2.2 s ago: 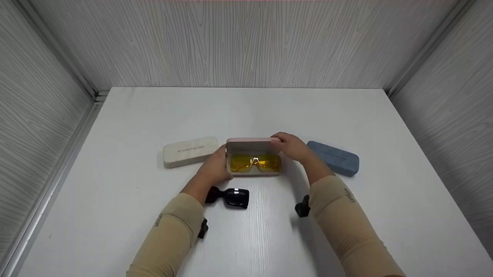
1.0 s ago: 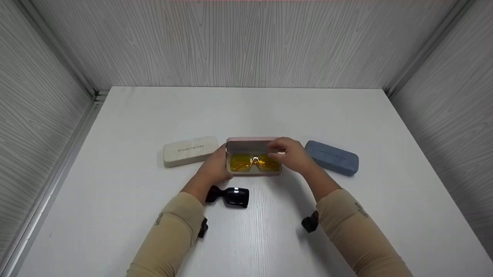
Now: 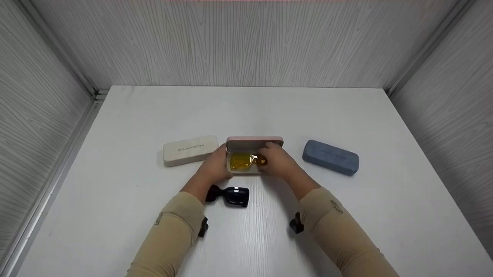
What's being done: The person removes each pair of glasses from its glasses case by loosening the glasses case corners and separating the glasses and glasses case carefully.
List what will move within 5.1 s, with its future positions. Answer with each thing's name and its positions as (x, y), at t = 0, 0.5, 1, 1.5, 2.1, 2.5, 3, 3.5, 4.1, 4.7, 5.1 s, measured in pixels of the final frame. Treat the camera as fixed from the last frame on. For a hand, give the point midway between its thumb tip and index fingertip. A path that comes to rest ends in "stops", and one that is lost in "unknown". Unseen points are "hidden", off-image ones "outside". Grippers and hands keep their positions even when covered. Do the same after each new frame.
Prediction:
yellow sunglasses: (255, 161) (254, 161) (254, 161) (256, 159) (261, 157) (267, 162) (270, 175) (273, 185) stops
right hand: (255, 159) (254, 158) (254, 159) (255, 157) (263, 157) (268, 160) (274, 174) (274, 182) (275, 184) (278, 155) (279, 131)

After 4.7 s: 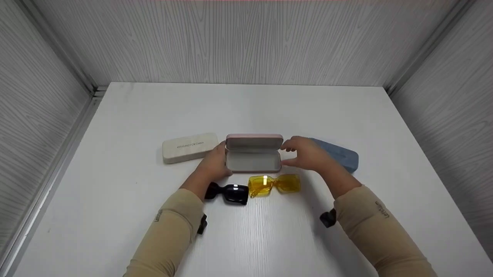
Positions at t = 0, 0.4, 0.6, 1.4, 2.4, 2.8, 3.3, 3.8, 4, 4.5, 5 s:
right hand: (278, 153) (278, 129) (276, 129) (267, 135) (263, 143) (262, 146) (264, 152) (263, 155) stops

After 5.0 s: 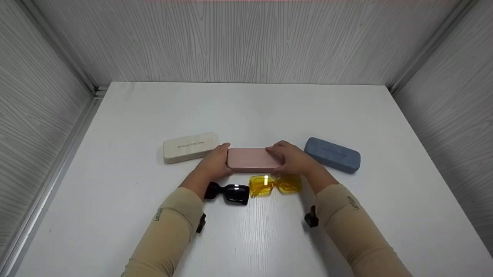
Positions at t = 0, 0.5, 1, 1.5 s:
pink glasses case: (255, 159) (255, 160) (259, 159) (257, 146)
left hand: (228, 153) (228, 154) (231, 154) (234, 139)
right hand: (264, 157) (270, 156) (274, 153) (273, 140)

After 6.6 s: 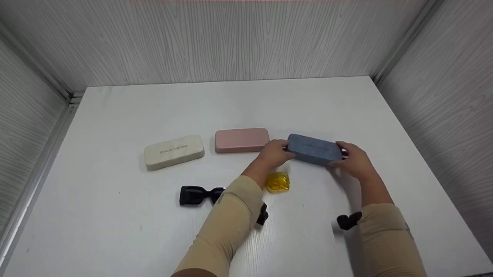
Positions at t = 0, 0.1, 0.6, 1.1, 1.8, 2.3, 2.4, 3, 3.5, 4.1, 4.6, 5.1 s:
blue glasses case: (315, 150) (314, 150) (306, 153) (302, 157) stops
left hand: (288, 145) (286, 144) (279, 148) (274, 152) stops
right hand: (330, 149) (328, 149) (321, 152) (317, 154) (315, 156) (310, 156) (310, 156) (311, 156) (311, 153) (312, 149) (313, 145) (313, 142)

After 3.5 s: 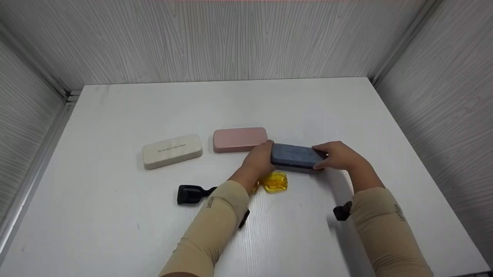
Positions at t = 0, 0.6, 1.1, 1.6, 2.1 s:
right hand: (309, 153) (310, 149) (311, 145) (311, 142) (315, 137)

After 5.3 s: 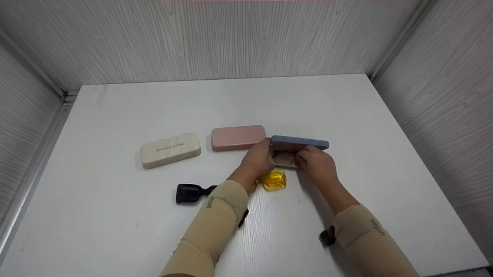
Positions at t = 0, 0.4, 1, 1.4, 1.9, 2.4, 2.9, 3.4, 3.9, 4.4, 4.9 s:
dark-framed clear eyeglasses: (293, 157) (295, 155) (299, 154) (304, 164) (302, 183) (305, 190) stops
right hand: (295, 154) (298, 151) (301, 151) (305, 160) (302, 178) (304, 183) (302, 186) (306, 176) (319, 143) (317, 131) (308, 139)

